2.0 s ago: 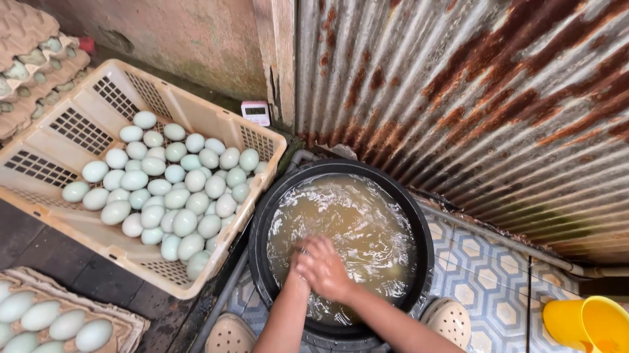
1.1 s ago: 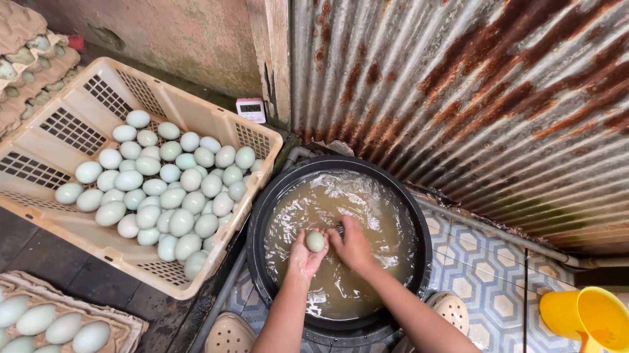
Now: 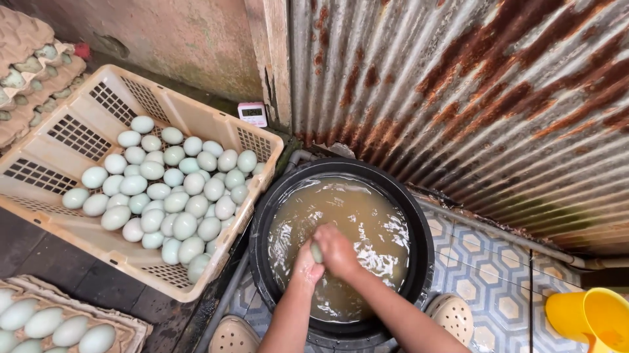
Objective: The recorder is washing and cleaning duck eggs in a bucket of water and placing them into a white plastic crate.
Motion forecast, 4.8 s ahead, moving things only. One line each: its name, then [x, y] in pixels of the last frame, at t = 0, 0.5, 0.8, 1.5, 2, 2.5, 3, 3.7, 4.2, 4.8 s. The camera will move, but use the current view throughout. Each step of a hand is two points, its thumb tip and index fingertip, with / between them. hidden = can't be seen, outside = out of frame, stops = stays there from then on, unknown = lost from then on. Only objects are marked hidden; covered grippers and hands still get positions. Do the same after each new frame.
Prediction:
left hand: [316, 234]/[324, 233] [303, 232]/[320, 232] [315, 231]/[322, 230] [316, 234]/[320, 233] [316, 229]/[328, 231] [301, 237]/[316, 229] [313, 233]/[322, 235] stops
right hand: [315, 235]/[315, 233] [304, 261]/[299, 249] [294, 265]/[293, 256] [329, 227]/[332, 225] [314, 239]/[309, 240] [300, 258]/[298, 251] [346, 232]/[351, 224] [311, 239]/[308, 238] [315, 239]/[316, 238] [317, 232]/[311, 231]

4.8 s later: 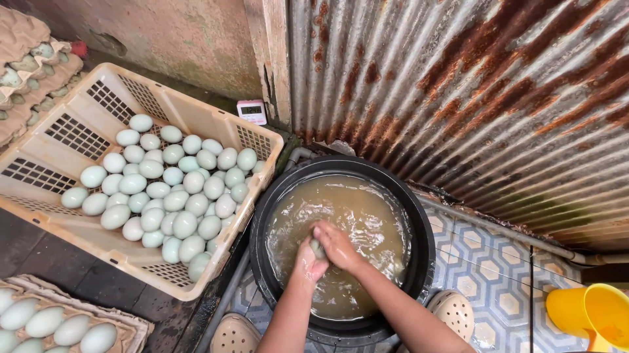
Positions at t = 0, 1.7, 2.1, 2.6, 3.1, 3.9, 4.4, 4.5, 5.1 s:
dark steel wool scrubber: hidden [311, 237] [298, 248] hidden hidden hidden [301, 247] hidden hidden
left hand: [314, 230]/[326, 226] [315, 230]/[326, 227] [312, 230]/[322, 226] [311, 227]/[319, 229] [314, 233]/[323, 225] [302, 222]/[316, 229] [313, 233]/[320, 228] [311, 236]/[319, 225] [305, 225]/[315, 232]
right hand: [317, 229]/[310, 229] [315, 236]/[309, 236] [301, 253]/[300, 246] [327, 232]/[328, 225] [312, 236]/[306, 233] [345, 232]/[347, 213] [308, 242]/[304, 239] [309, 243]/[305, 239] [334, 232]/[338, 220]

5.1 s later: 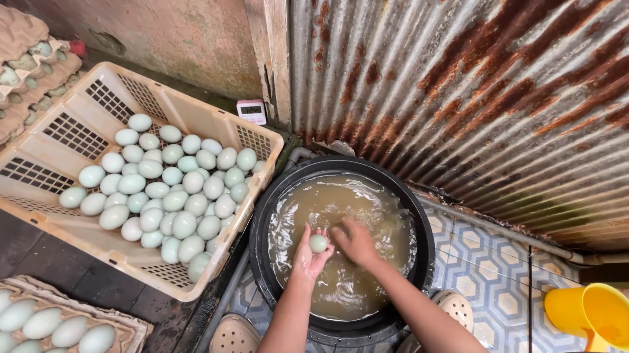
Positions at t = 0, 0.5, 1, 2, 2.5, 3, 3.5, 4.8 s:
pale green duck egg: [318, 243] hidden hidden [317, 251] [316, 246] [262, 210] [194, 164] [174, 177]
dark steel wool scrubber: hidden hidden [301, 243] hidden hidden [331, 223] hidden [355, 234]
left hand: [307, 225]/[317, 232] [312, 233]/[322, 229] [310, 230]/[319, 228] [310, 234]/[323, 229] [311, 232]/[319, 232] [331, 240]/[330, 238] [199, 176]/[196, 163] [302, 260]/[298, 239]
right hand: [337, 232]/[341, 220] [305, 249]/[303, 242] [309, 240]/[305, 237] [313, 237]/[307, 238] [357, 228]/[362, 217] [319, 236]/[321, 232] [248, 194]/[251, 190] [347, 232]/[349, 230]

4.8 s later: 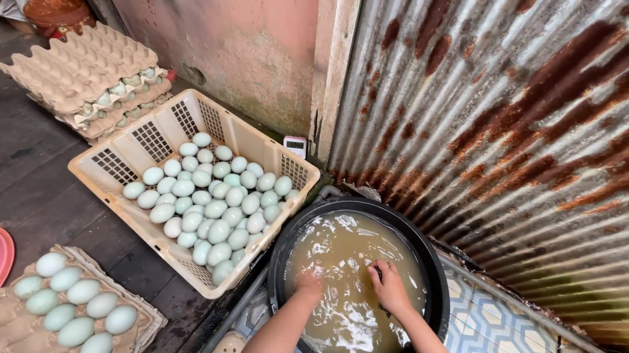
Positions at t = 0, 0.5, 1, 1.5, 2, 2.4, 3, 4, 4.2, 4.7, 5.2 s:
dark steel wool scrubber: [377, 272] [383, 272] [356, 271] [327, 270] [332, 276] hidden hidden hidden hidden hidden hidden
left hand: [321, 289]/[320, 268] [331, 275]/[333, 268] [333, 259]/[348, 261] [335, 262]/[347, 258] [339, 258]/[352, 262] [338, 260]/[351, 260] [336, 259]/[349, 262] [339, 261]/[348, 267] [337, 261]/[350, 264] [339, 262]/[350, 260] [331, 257]/[349, 264]
right hand: [370, 268]/[373, 266] [375, 269]/[380, 265] [334, 273]/[332, 266] [333, 272]/[330, 270] [344, 271]/[346, 261] [341, 265]/[334, 263] [363, 266]/[366, 258] [369, 263]/[372, 256] [352, 267]/[354, 263] [339, 269]/[333, 266] [369, 269]/[373, 260]

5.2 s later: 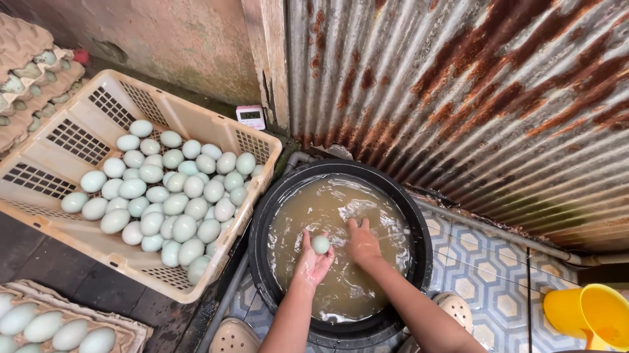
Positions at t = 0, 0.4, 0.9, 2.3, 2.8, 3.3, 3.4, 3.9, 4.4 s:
right hand: [345, 233]/[347, 223] [315, 240]/[312, 238] [313, 245]/[312, 242] [343, 237]/[345, 225] [309, 251]/[304, 246] [332, 230]/[333, 226] [344, 233]/[347, 221] [314, 240]/[307, 236] [320, 232]/[321, 231]

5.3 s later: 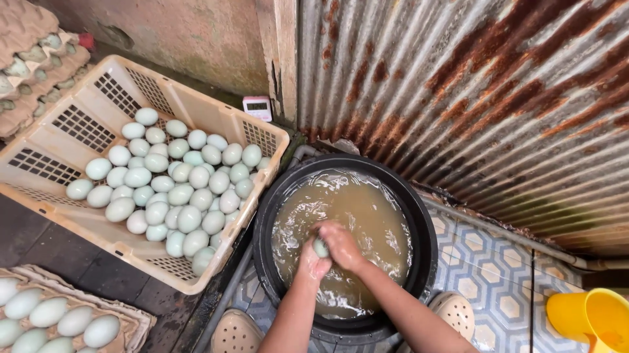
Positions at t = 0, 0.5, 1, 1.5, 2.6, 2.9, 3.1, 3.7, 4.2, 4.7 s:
pale green duck egg: [320, 247] [317, 242] [318, 242] [319, 241] [258, 218] [237, 211] [241, 210] [232, 211] stops
dark steel wool scrubber: hidden hidden hidden hidden [320, 246] [283, 242] [288, 244] [366, 233] [356, 231] hidden
left hand: [314, 229]/[325, 225] [311, 231]/[321, 230] [312, 231]/[324, 223] [314, 227]/[324, 227] [254, 190]/[252, 191] [240, 221]/[233, 204] [240, 219]/[234, 205] [306, 246]/[300, 237] [307, 244]/[304, 229] [318, 226]/[325, 227]
right hand: [315, 241]/[310, 238] [346, 229]/[350, 218] [314, 240]/[308, 235] [332, 225]/[335, 221] [293, 205]/[297, 203] [248, 204]/[252, 199] [255, 207]/[258, 202] [356, 230]/[358, 227] [351, 232]/[354, 226] [347, 234]/[351, 220]

